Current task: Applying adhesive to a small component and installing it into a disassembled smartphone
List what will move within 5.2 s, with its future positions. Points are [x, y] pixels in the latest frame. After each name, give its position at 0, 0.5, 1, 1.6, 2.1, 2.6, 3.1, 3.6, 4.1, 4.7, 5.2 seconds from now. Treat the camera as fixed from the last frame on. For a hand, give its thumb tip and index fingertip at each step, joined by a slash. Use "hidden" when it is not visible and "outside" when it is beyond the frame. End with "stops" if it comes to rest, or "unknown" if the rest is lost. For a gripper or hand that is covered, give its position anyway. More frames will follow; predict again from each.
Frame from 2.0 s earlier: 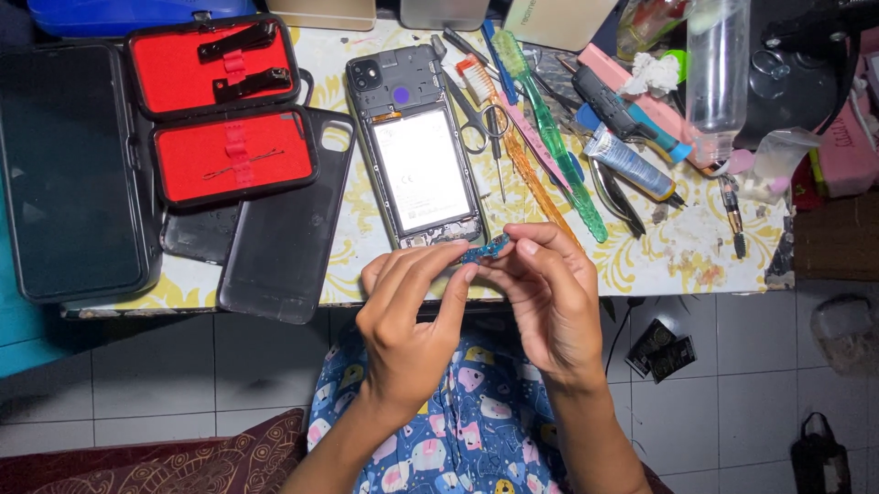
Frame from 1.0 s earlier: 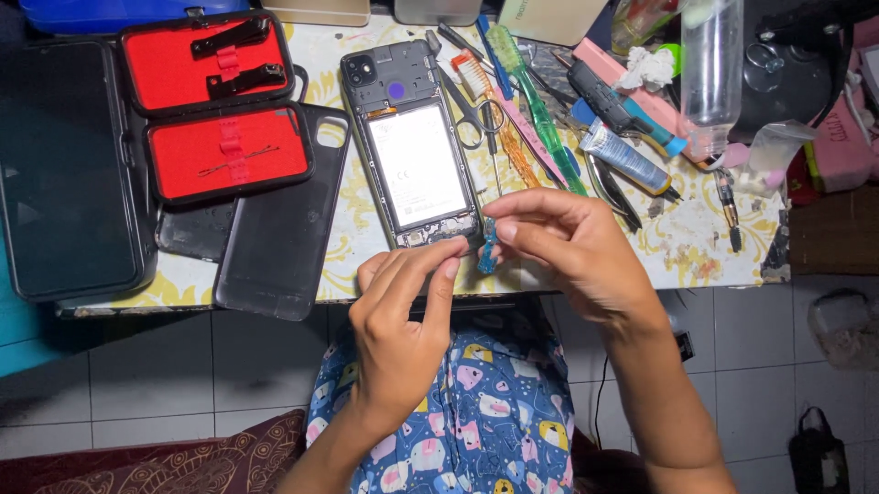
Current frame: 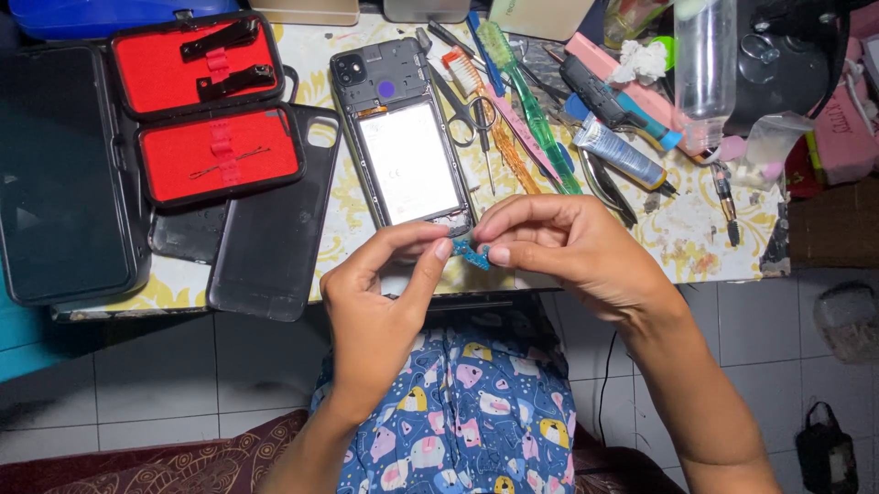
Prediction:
small blue circuit board: [471, 254] [457, 238] [452, 234] [450, 232] [438, 232] [437, 232] [437, 231] [437, 230] [436, 228] [434, 227] [443, 222]
left hand: [444, 243]/[445, 233] [435, 244]/[435, 237] [434, 238]/[436, 236] [426, 239]/[429, 233] [409, 249]/[419, 240] [405, 250]/[416, 236] [413, 253]/[429, 239] [418, 247]/[429, 239] [432, 247]/[437, 239] stops
right hand: [493, 256]/[482, 238] [479, 233]/[469, 221] [462, 223]/[461, 214] [460, 221]/[461, 212] [463, 220]/[461, 216] [460, 220]/[460, 216] [459, 219]/[457, 215] [456, 221]/[455, 211] [454, 218]/[460, 215] [454, 219]/[460, 214] [475, 226]/[469, 209]

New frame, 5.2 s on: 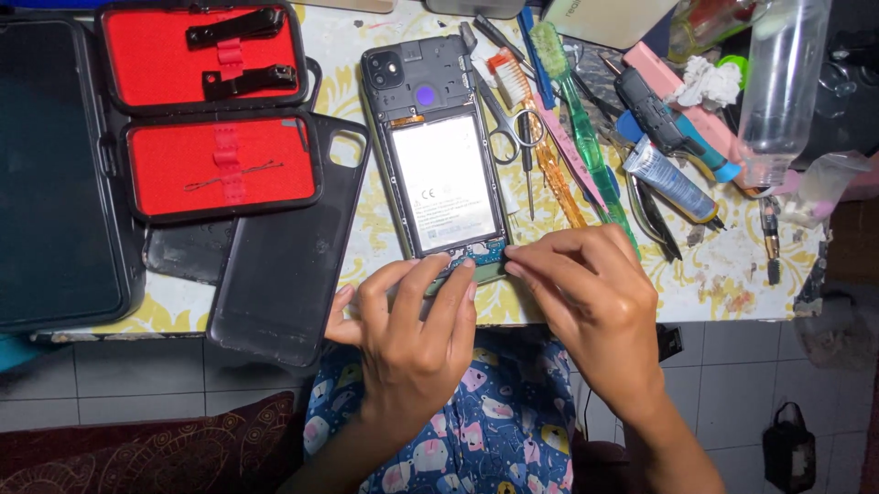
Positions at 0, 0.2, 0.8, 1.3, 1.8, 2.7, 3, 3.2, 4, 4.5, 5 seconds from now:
yellow T-7000 glue tube: [672, 184] [672, 184] [672, 184] [672, 184] [672, 184] [672, 184] [672, 184] [672, 184] [672, 184] [667, 180] [748, 246]
left hand: [470, 279]/[472, 269] [472, 281]/[473, 269] [468, 280]/[480, 269] [464, 281]/[477, 268] [467, 282]/[477, 265] [472, 279]/[483, 259] [473, 277]/[471, 263] [474, 278]/[469, 263] [437, 275]/[446, 263] [451, 286]/[460, 272] [451, 277]/[476, 263]
right hand: [515, 264]/[512, 246] [509, 261]/[506, 244] [499, 263]/[503, 253] [492, 254]/[501, 252] [489, 257]/[513, 261] [513, 279]/[503, 256] [518, 283]/[501, 255] [516, 271]/[505, 251] [823, 258]/[824, 236] [695, 217]/[711, 185] [698, 266]/[745, 226]

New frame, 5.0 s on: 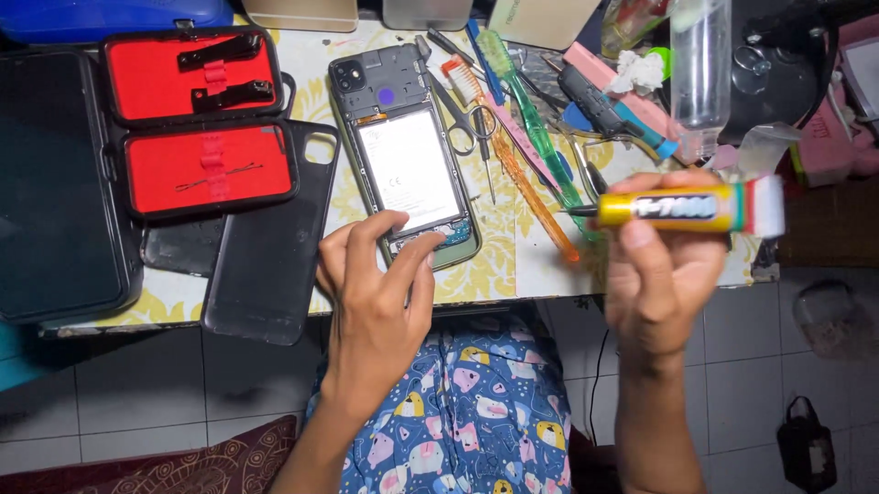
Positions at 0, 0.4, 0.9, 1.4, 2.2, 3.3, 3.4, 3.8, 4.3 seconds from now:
yellow T-7000 glue tube: [680, 209] [571, 234] [593, 223] [725, 218] [703, 222] [703, 232] [677, 238] [646, 231] [639, 230]
small black screwdriver: [485, 150] [485, 150] [485, 150] [485, 150] hidden [432, 207] [420, 216] [441, 216] [453, 218]
left hand: [422, 258]/[441, 242] [446, 259]/[453, 246] [474, 240]/[482, 221] [494, 175]/[487, 172] [497, 146]/[477, 152] [440, 207]/[456, 205] [422, 218]/[440, 213] [434, 221]/[455, 211] [444, 223]/[467, 214]
right hand: [633, 225]/[669, 187] [556, 224]/[562, 223] [581, 220]/[593, 214] [716, 199]/[744, 191] [699, 204]/[728, 190] [684, 213]/[715, 203] [657, 218]/[683, 205] [606, 222]/[637, 188] [595, 219]/[636, 186]

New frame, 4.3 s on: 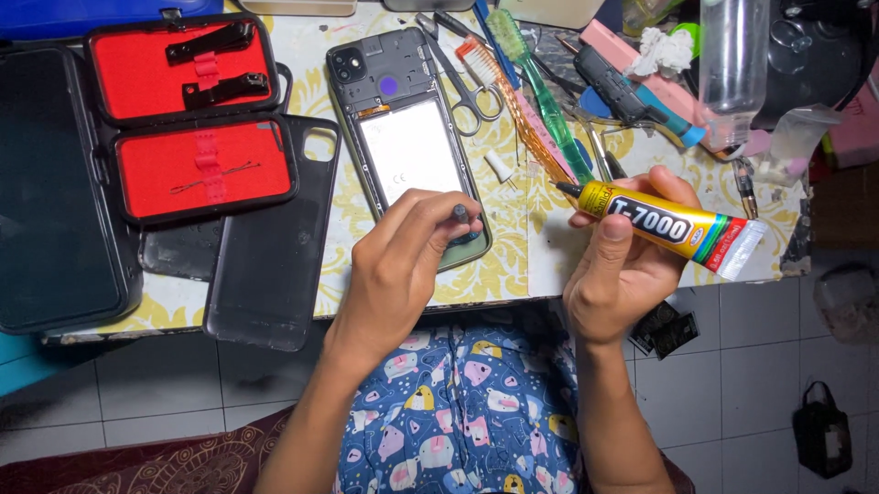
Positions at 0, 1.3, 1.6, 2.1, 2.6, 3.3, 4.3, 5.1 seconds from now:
yellow T-7000 glue tube: [663, 225] [580, 265] [576, 266] [569, 272] [544, 291] [505, 295] [515, 290] [519, 292]
small black screwdriver: [461, 215] [444, 204] [447, 206] [455, 212] [465, 214] [448, 192] [453, 187] [453, 185]
left hand: [452, 221]/[476, 212] [442, 209]/[455, 213] [446, 213]/[458, 212] [443, 219]/[464, 212] [453, 214]/[474, 218] [450, 200]/[457, 196] stops
right hand: [616, 214]/[662, 178] [551, 258]/[592, 246] [547, 259]/[587, 245] [537, 265]/[578, 251] [511, 286]/[554, 275] [480, 296]/[514, 291] [492, 289]/[520, 281] [495, 290]/[523, 282]

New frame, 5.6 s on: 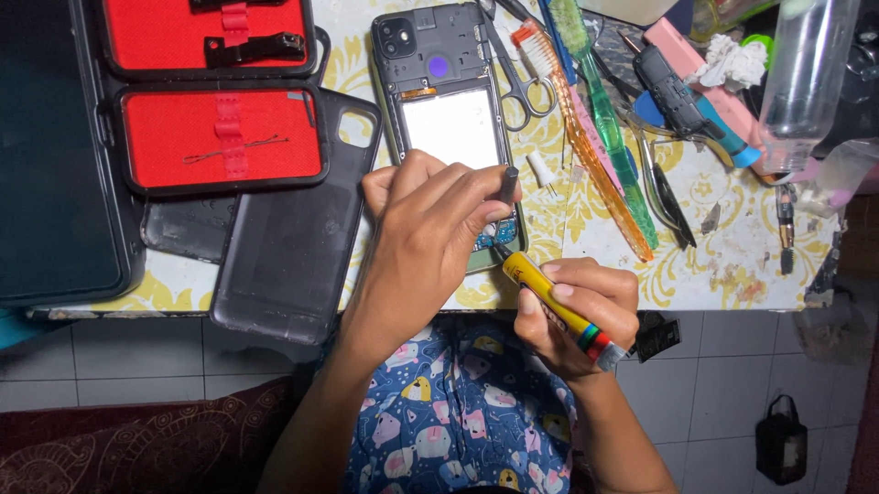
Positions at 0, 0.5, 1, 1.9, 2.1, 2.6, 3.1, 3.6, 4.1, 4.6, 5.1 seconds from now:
yellow T-7000 glue tube: [555, 303] [555, 305] [555, 307] [553, 308] [551, 307] [551, 308] [553, 312] [553, 312] [554, 313] [603, 320] [673, 325]
small black screwdriver: [507, 191] [507, 190] [505, 189] [505, 189] [505, 190] [505, 191] [506, 189] [505, 190] [505, 190] [499, 191] [478, 195]
left hand: [506, 205]/[512, 194] [505, 205]/[510, 196] [504, 203]/[512, 195] [503, 206]/[509, 189] [505, 205]/[510, 189] [504, 205]/[509, 190] [505, 205]/[511, 188] [502, 205]/[509, 189] [505, 206]/[509, 189] [495, 202]/[508, 198] [493, 206]/[494, 194]
right hand: [528, 297]/[567, 296] [529, 298]/[571, 298] [529, 301]/[566, 301] [526, 302]/[567, 301] [522, 302]/[560, 301] [522, 303]/[557, 302] [525, 309]/[562, 307] [527, 306]/[563, 304] [526, 307]/[562, 305] [578, 312]/[625, 314] [655, 313]/[698, 334]

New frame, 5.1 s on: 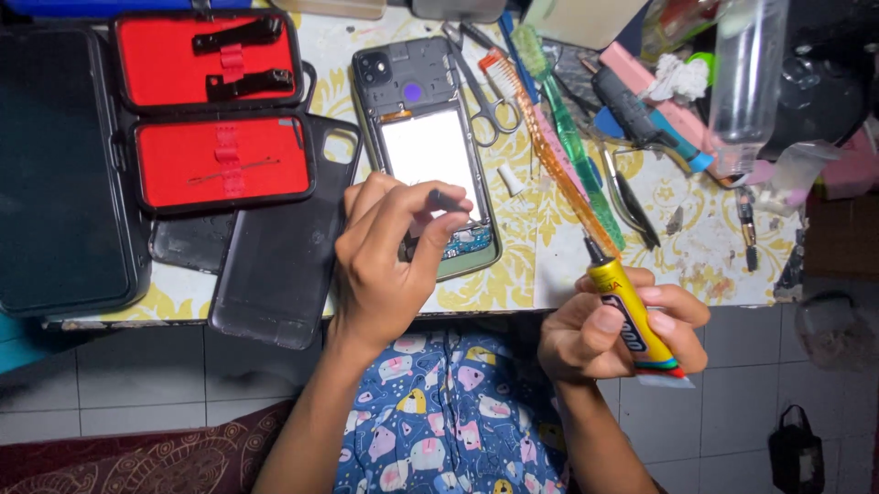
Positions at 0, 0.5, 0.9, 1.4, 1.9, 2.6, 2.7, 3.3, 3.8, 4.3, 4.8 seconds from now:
yellow T-7000 glue tube: [630, 316] [684, 287] [695, 287] [715, 283] [687, 281] [669, 276] [669, 276] [663, 273] [611, 268] [572, 278] [542, 328]
small black screwdriver: [445, 203] [594, 257] [607, 241] stops
small white glue cap: [511, 180] [511, 180] [511, 180] hidden hidden hidden hidden [556, 270] [592, 301] [591, 285] [655, 253]
left hand: [460, 214]/[461, 203] [586, 260]/[586, 267] [558, 237]/[591, 220] [579, 216]/[580, 198] [601, 280]/[609, 261] [586, 273]/[590, 258] [579, 271]/[588, 261] [582, 293]/[583, 238] [610, 321]/[616, 301] [600, 313]/[611, 297] [557, 336]/[556, 286]
right hand: [614, 306]/[654, 323] [667, 318]/[698, 306] [677, 295]/[712, 289] [737, 292]/[750, 279] [709, 285]/[722, 275] [694, 279]/[709, 269] [690, 279]/[710, 269] [674, 290]/[714, 277] [619, 289]/[640, 288] [581, 315]/[624, 316] [686, 272]/[707, 238]

